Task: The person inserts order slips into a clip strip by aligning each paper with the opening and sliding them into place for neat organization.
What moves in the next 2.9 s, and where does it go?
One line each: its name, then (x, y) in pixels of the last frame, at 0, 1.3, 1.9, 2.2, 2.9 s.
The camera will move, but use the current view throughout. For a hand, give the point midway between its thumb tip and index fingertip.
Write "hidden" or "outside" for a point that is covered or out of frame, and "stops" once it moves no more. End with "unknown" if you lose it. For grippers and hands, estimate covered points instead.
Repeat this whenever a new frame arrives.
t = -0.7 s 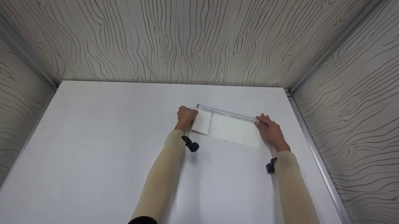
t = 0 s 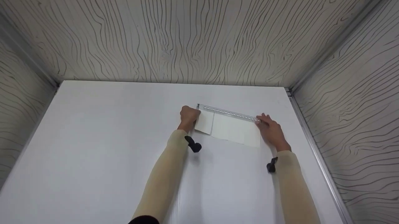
left hand: (199, 117) (203, 117) (201, 117) (200, 117) (187, 115)

